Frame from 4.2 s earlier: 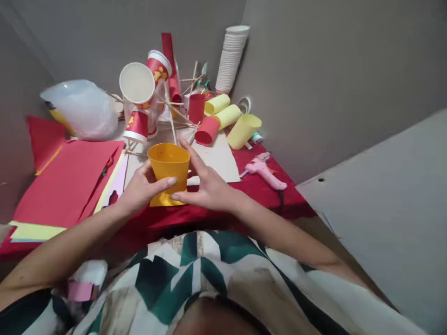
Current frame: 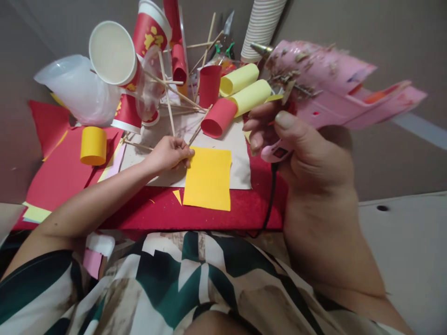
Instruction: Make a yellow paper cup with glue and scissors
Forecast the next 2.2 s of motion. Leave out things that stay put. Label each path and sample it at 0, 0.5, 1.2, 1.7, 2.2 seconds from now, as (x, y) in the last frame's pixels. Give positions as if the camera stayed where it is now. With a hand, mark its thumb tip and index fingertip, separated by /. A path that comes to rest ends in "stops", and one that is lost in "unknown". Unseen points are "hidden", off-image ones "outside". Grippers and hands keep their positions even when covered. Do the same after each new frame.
pink hot glue gun: (328, 88) (331, 80) (326, 157) (284, 185) (282, 182)
yellow paper square: (208, 179) (226, 171) (224, 168) (223, 172) (216, 173)
left hand: (194, 151)/(188, 157) (224, 209)/(233, 177) (219, 206)/(226, 174) (209, 209)/(215, 182) (66, 152)/(55, 139)
right hand: (267, 115)/(255, 114) (274, 107)/(264, 110) (266, 168)/(269, 154) (266, 194)/(269, 188) (278, 194)/(277, 180)

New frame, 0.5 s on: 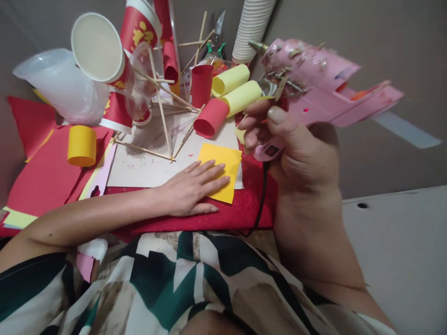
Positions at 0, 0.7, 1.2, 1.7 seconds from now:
pink hot glue gun: (318, 84) (313, 159) (275, 185) (272, 182)
yellow paper square: (219, 171) (217, 168) (216, 173) (209, 174)
left hand: (217, 209)/(226, 177) (212, 207)/(219, 174) (202, 210)/(208, 183) (50, 154)/(38, 140)
right hand: (263, 109)/(254, 111) (257, 169)/(259, 155) (257, 194)/(260, 188) (269, 193)/(268, 180)

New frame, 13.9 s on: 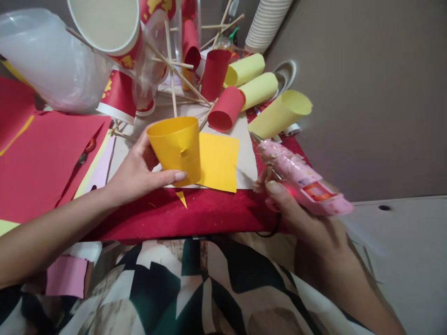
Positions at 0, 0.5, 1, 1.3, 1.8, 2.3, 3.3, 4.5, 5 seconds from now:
golden yellow paper tube: (177, 151) (210, 150) (216, 153) (214, 152) (215, 159) (217, 157) (215, 157) (202, 143) (204, 186)
pink hot glue gun: hidden hidden (303, 179) (302, 177) (301, 179) (293, 180) (295, 181) hidden (308, 206)
left hand: (189, 174)/(179, 135) (220, 174)/(211, 127) (217, 182)/(214, 129) (214, 183)/(213, 129) (201, 189)/(215, 130) (196, 131)/(195, 105) (203, 142)/(202, 107) (214, 164)/(210, 139) (213, 186)/(222, 179)

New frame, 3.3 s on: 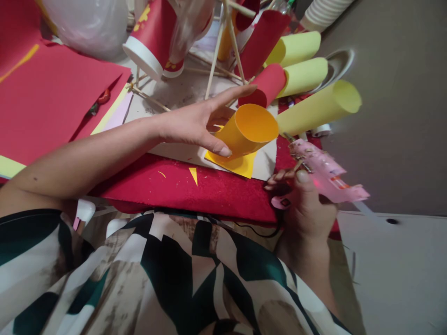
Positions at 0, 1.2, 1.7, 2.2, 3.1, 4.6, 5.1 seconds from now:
golden yellow paper tube: (247, 131) (259, 97) (255, 147) (228, 182) (174, 146) (150, 161) (157, 111)
pink hot glue gun: (323, 174) hidden (365, 189) (358, 191) (350, 161) hidden (270, 135)
left hand: (249, 104)/(247, 68) (276, 121)/(261, 101) (274, 144)/(275, 144) (139, 125)/(147, 118) (138, 132)/(146, 95) (157, 185)/(181, 151) (168, 139)/(163, 94)

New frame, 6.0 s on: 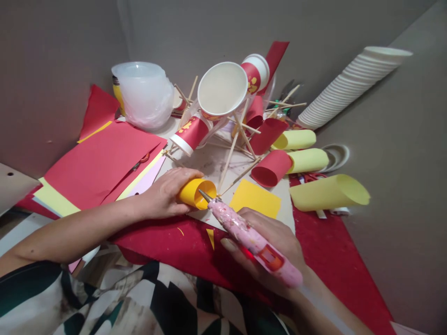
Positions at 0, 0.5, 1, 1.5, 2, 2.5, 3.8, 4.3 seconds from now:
golden yellow paper tube: (198, 194) (198, 194) (198, 195) (197, 195) (196, 194) (196, 192) (194, 186) (193, 182)
pink hot glue gun: (251, 240) (247, 237) (250, 236) (251, 232) (252, 228) (254, 225) (258, 223) hidden
left hand: (200, 208)/(206, 181) (197, 211)/(204, 181) (198, 211)/(205, 181) (199, 211)/(205, 181) (197, 210)/(205, 181) (195, 207)/(204, 179) (194, 201)/(201, 173) (195, 199)/(199, 168)
right hand: (222, 235)/(229, 238) (219, 230)/(229, 235) (222, 230)/(232, 235) (221, 227)/(231, 230) (225, 223)/(231, 227) (226, 220)/(227, 218) (230, 218)/(228, 218) unknown

